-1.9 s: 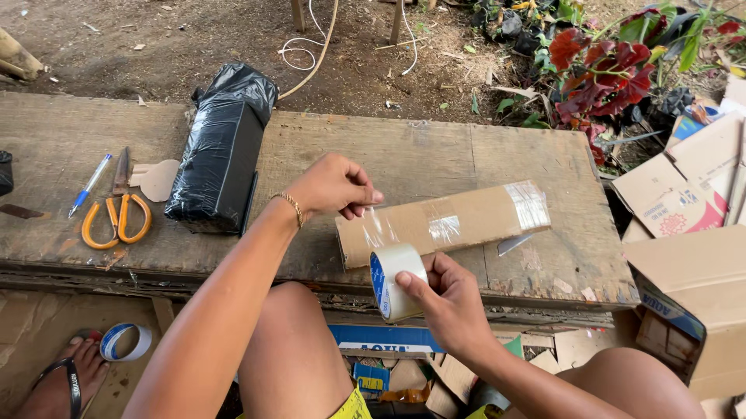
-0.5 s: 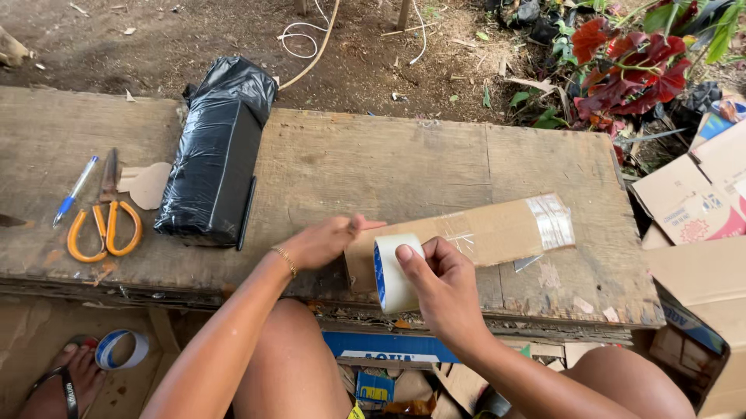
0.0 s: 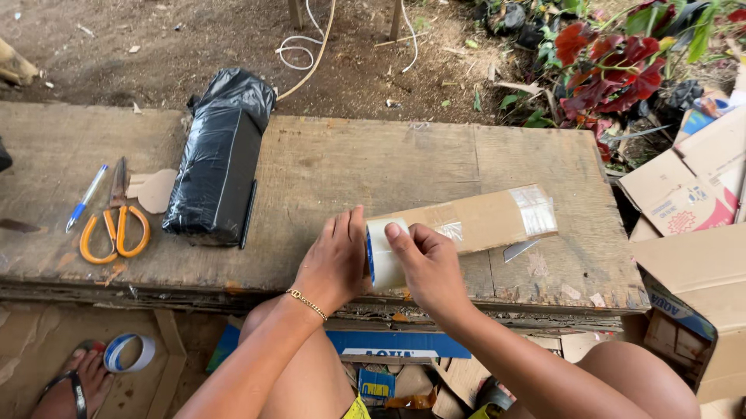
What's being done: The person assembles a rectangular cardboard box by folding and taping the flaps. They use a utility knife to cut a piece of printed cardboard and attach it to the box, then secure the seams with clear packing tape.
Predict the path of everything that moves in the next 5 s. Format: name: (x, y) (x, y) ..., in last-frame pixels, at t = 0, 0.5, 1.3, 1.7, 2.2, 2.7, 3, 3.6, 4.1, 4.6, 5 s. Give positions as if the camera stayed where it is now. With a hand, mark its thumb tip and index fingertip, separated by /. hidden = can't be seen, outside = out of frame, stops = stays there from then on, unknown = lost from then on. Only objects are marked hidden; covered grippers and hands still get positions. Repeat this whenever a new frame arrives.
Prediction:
long brown cardboard box: (449, 228) (448, 230) (446, 212) (434, 198) (430, 190) (437, 202) (436, 202) (445, 223) (453, 209) (436, 206) (435, 207)
roll of clear packing tape: (387, 253) (398, 285) (390, 226) (373, 191) (391, 230) (395, 264) (392, 265) (393, 255) (387, 227) (398, 257) (396, 266)
left hand: (366, 270)/(357, 204) (364, 270)/(359, 219) (379, 251)/(376, 240) (381, 272)/(344, 184) (369, 239)/(342, 193) (375, 246)/(344, 192) (358, 253)/(344, 192) (364, 266)/(347, 251) (365, 272)/(348, 216) (365, 261)/(343, 203) (362, 254)/(339, 211)
right hand: (392, 227)/(401, 259) (402, 268)/(396, 280) (389, 183)/(385, 212) (363, 142)/(364, 178) (387, 200)/(386, 219) (396, 238)/(392, 250) (394, 245)/(391, 258) (387, 219)/(392, 236) (381, 190)/(392, 216) (397, 230)/(399, 241) (394, 239)/(397, 251)

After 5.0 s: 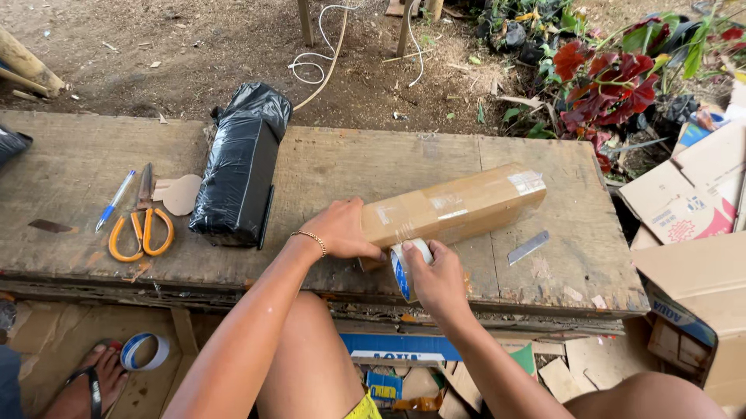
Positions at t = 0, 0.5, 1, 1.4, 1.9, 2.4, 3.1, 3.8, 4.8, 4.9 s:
long brown cardboard box: (445, 213) (450, 198) (441, 198) (442, 208) (451, 217) (457, 215) (452, 232) (455, 221) stops
roll of clear packing tape: (409, 269) (388, 203) (401, 234) (402, 273) (399, 276) (399, 232) (400, 302) (403, 320) (421, 309) (422, 308)
utility knife blade: (528, 247) (528, 247) (528, 247) (528, 247) (528, 247) (528, 247) (528, 247) (528, 247) (521, 280) (518, 282)
left hand: (376, 257)/(354, 217) (369, 251)/(344, 217) (381, 251)/(355, 201) (386, 250)/(355, 202) (375, 258)/(359, 209) (386, 289)/(375, 200) (383, 269)/(376, 210) (406, 299)/(391, 276) (428, 312)/(414, 275) (430, 312)/(409, 271)
right hand: (407, 242)/(410, 254) (378, 159)/(397, 192) (408, 199)/(401, 217) (404, 253)/(401, 266) (405, 245)/(402, 267) (396, 192)/(394, 218) (401, 281)/(399, 296) (484, 287)/(499, 279) (548, 290)/(550, 273) (544, 289)/(546, 281)

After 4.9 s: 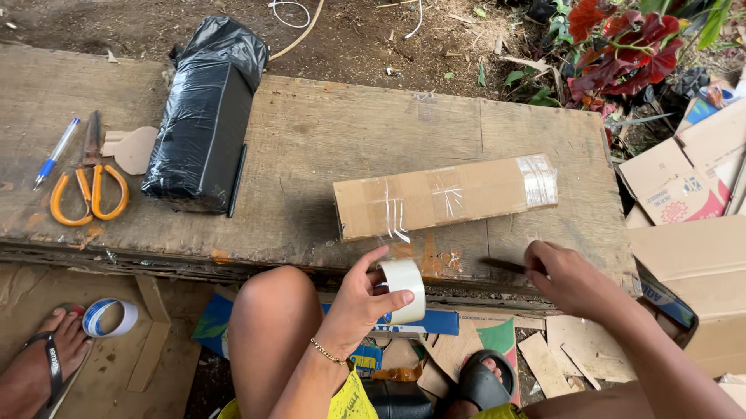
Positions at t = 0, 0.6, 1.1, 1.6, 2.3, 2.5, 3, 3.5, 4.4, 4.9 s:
long brown cardboard box: (444, 196) (444, 196) (444, 196) (448, 194) (446, 197) (439, 198) (439, 183) (501, 117) (433, 259) (479, 278)
roll of clear packing tape: (401, 290) (400, 287) (398, 290) (383, 299) (369, 358) (362, 350) (270, 230) (305, 157) (316, 168) (316, 168)
utility knife blade: (505, 267) (490, 258) (476, 250) (491, 251) (520, 252) stops
left hand: (409, 296)/(389, 248) (403, 287)/(381, 245) (401, 278)/(402, 256) (390, 282)/(397, 272) (381, 356)/(390, 339) (372, 347)/(383, 329) (284, 238)/(269, 206) (315, 191)/(334, 158) (402, 277)/(349, 185) (445, 294)/(409, 183)
right hand: (528, 273)/(532, 264) (436, 274)/(410, 251) (503, 246)/(504, 247) (370, 240)/(359, 181) (362, 249)/(349, 189) (377, 246)/(343, 186) (403, 212)/(422, 137) (460, 193)/(450, 180) (433, 290)/(433, 199) (517, 292)/(519, 213)

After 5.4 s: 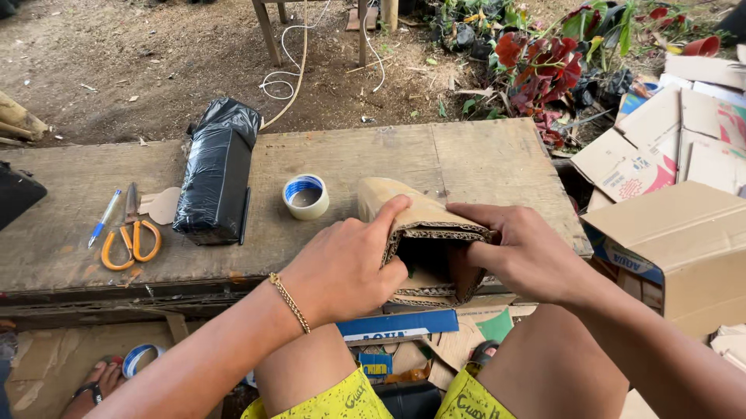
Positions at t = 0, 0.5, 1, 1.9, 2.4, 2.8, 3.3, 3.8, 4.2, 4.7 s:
long brown cardboard box: (422, 239) (422, 204) (418, 201) (404, 186) (442, 118) (434, 128) (417, 138) (425, 148) (430, 154) (396, 137)
left hand: (394, 262)/(398, 192) (389, 204)/(343, 146) (401, 218)/(352, 145) (409, 219)/(360, 125) (442, 161)/(407, 54) (437, 178)/(384, 94) (422, 216)/(372, 157) (420, 221)/(355, 151) (422, 217)/(362, 144) (384, 195)/(394, 173)
right hand: (472, 248)/(447, 206) (418, 255)/(428, 216) (419, 244)/(430, 232) (418, 195)/(430, 128) (480, 114)/(486, 38) (433, 157)/(455, 113) (417, 192)/(438, 134) (420, 205)/(443, 137) (419, 215)/(419, 181) (413, 194)/(444, 139)

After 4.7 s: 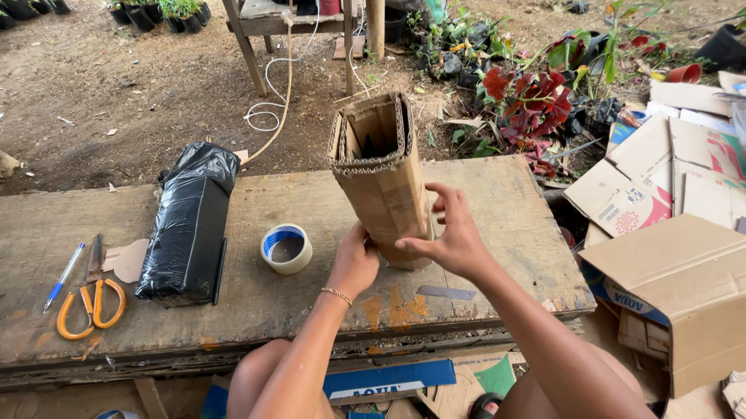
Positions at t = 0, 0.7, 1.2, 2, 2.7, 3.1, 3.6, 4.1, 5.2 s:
long brown cardboard box: (382, 180) (424, 173) (415, 166) (428, 160) (430, 168) (431, 167) (427, 191) stops
utility knife blade: (446, 292) (446, 292) (429, 264) (441, 259) stops
left hand: (370, 244)/(381, 219) (418, 234)/(373, 195) (420, 233)/(376, 182) (435, 240)/(382, 200) (438, 243)/(354, 193) (438, 244)/(354, 192) (429, 251)/(347, 204) (374, 315)/(374, 314) outside/(383, 404)
right hand: (400, 246)/(432, 185) (454, 220)/(444, 212) (420, 316)/(444, 270) (476, 224)/(470, 204) (450, 237)/(471, 175) (450, 237)/(473, 174) (444, 239)/(480, 185) (445, 301)/(446, 296) (514, 338)/(505, 324)

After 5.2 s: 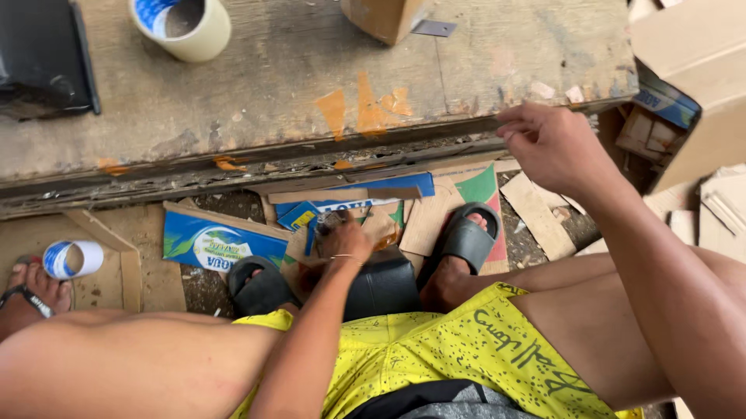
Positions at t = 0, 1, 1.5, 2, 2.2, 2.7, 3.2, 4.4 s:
utility knife blade: (434, 28) (434, 28) (434, 28) (434, 28) (434, 28) (434, 28) (425, 32) (426, 71)
blue and green printed cardboard piece: (221, 242) (217, 243) (126, 261) (321, 144) (369, 113) (350, 123) (250, 73) (209, 6)
left hand: (376, 231)/(357, 215) (248, 232)/(167, 271) (91, 274)/(86, 276) (237, 120)/(220, 113) (325, 38)/(304, 40) (314, 104)/(310, 96) (197, 67)/(177, 47) outside
right hand: (515, 135)/(505, 120) (293, 228)/(283, 217) (277, 198)/(271, 182) (353, 119)/(352, 105) (416, 90)/(404, 80) (478, 92)/(446, 72) (445, 52)/(436, 9) (423, 69)/outside

